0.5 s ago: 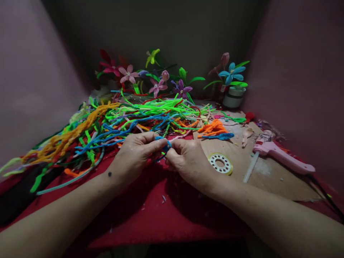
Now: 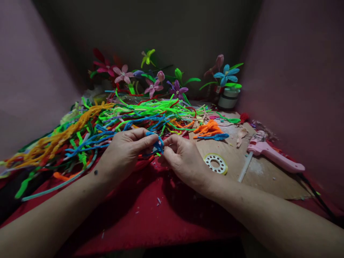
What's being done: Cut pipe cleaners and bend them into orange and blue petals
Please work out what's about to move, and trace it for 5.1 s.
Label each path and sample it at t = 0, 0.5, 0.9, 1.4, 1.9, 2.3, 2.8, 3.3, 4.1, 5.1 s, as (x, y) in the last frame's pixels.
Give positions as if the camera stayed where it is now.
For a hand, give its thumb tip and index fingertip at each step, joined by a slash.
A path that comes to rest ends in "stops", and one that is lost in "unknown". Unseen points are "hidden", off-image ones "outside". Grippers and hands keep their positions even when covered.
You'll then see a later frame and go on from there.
left hand: (160, 137)/(157, 144) (166, 142)/(166, 146) (162, 139)/(163, 140) (159, 140)/(157, 143) (159, 143)/(158, 147) (160, 143)/(159, 148) (160, 142)/(160, 149) (159, 139)/(159, 145) (159, 145)/(156, 152) (160, 147)/(157, 153)
right hand: (166, 147)/(161, 149) (166, 151)/(163, 156) (162, 148)/(157, 153) (159, 150)/(154, 150) (159, 153)/(155, 154) (155, 153)/(159, 156) (154, 156)/(161, 155) (153, 155)/(157, 156) (153, 158)/(156, 157) (157, 144)/(158, 147)

